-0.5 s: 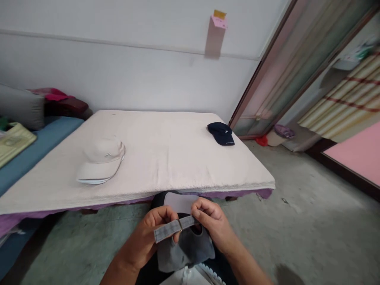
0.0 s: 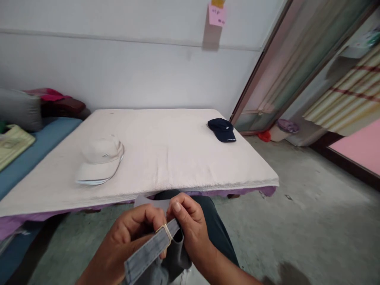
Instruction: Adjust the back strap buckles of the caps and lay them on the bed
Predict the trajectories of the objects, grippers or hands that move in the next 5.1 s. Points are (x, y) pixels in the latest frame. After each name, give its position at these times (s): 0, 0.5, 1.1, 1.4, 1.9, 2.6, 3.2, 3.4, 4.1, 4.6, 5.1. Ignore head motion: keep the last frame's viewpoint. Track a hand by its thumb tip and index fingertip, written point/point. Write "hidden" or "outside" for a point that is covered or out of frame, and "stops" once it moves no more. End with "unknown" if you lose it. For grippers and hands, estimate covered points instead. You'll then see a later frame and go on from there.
gray baseball cap: (161, 252) (188, 268) (184, 235) (202, 201) (198, 203) (201, 203) (199, 203) (197, 203) stops
left hand: (157, 234)/(157, 235) (194, 233)/(188, 233) (191, 197)/(184, 198) (200, 184)/(194, 185) (199, 210)/(198, 209) (207, 216)/(201, 214) (202, 215)/(198, 216) (203, 215)/(199, 217) (205, 217)/(199, 218) (205, 216)/(199, 216) (200, 214)/(197, 215)
right hand: (174, 201)/(172, 216) (198, 206)/(196, 218) (194, 189)/(194, 196) (210, 175)/(207, 181) (210, 205)/(209, 213) (212, 217)/(203, 212) (209, 215)/(211, 222) (204, 215)/(208, 221) (201, 218)/(204, 222) (202, 216)/(204, 217) (203, 213)/(204, 214)

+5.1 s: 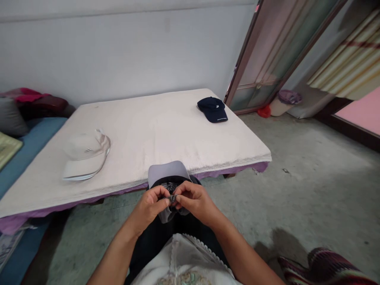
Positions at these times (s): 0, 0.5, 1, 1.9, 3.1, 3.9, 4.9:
left hand: (172, 198)/(170, 199) (172, 197)/(173, 194) (173, 198)/(172, 195) (173, 198)/(169, 197) (170, 199)/(167, 196) (170, 201)/(169, 199) (166, 201)/(163, 203)
right hand: (175, 197)/(177, 198) (174, 194)/(177, 196) (175, 197)/(177, 198) (173, 194)/(176, 197) (172, 195)/(174, 198) (171, 197)/(175, 200) (168, 209)/(168, 201)

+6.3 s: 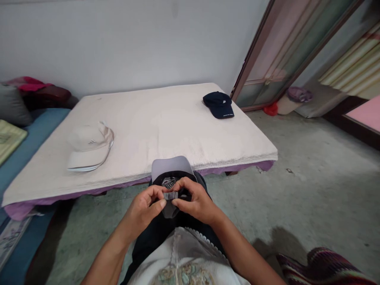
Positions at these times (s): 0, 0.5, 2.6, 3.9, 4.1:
gray baseball cap: (172, 184) (170, 187) (152, 169) (192, 108) (192, 108)
left hand: (165, 201)/(162, 203) (158, 201)/(162, 189) (124, 156)/(124, 154) (160, 153)/(161, 157) (155, 153)/(157, 157)
right hand: (175, 201)/(176, 194) (181, 195)/(180, 189) (193, 187)/(184, 179) unknown

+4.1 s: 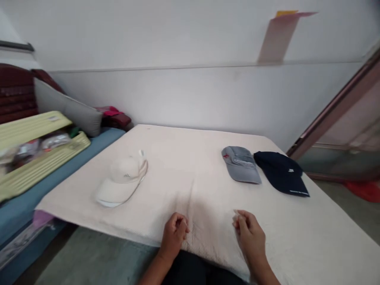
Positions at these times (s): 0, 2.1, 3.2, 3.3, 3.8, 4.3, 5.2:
beige baseball cap: (123, 178) outside outside outside outside outside outside
left hand: (185, 219)/(186, 224) outside outside outside outside outside outside
right hand: (237, 219)/(235, 216) outside unknown

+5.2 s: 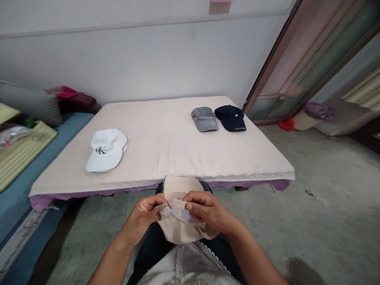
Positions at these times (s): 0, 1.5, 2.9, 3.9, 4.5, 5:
left hand: (165, 208)/(167, 209) (165, 207)/(170, 209) (166, 207)/(173, 211) (168, 205)/(173, 209) (172, 202)/(176, 209) (173, 201)/(174, 210)
right hand: (186, 204)/(185, 210) (179, 203)/(182, 210) (182, 207)/(183, 211) (181, 207)/(178, 204) (189, 204)/(192, 207) (191, 201)/(188, 201)

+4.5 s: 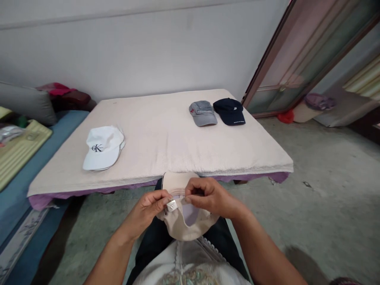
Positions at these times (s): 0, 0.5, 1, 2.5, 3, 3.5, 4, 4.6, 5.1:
beige baseball cap: (186, 209) (186, 209) (188, 212) (186, 217) (185, 216) (185, 212) (183, 212) (180, 204) (167, 202)
left hand: (169, 198)/(173, 205) (170, 197)/(172, 206) (175, 201)/(173, 211) (177, 199)/(173, 207) (176, 205)/(177, 207) (179, 201)/(177, 203) (177, 198)/(179, 201) (168, 184)/(169, 190) (148, 176)/(152, 188)
right hand: (186, 200)/(189, 202) (188, 197)/(185, 197) (189, 206)/(192, 208) (180, 211)/(187, 211) (180, 211)/(190, 212) (181, 201)/(185, 204) (179, 202)/(175, 194) (187, 186)/(186, 187) (180, 174)/(182, 174)

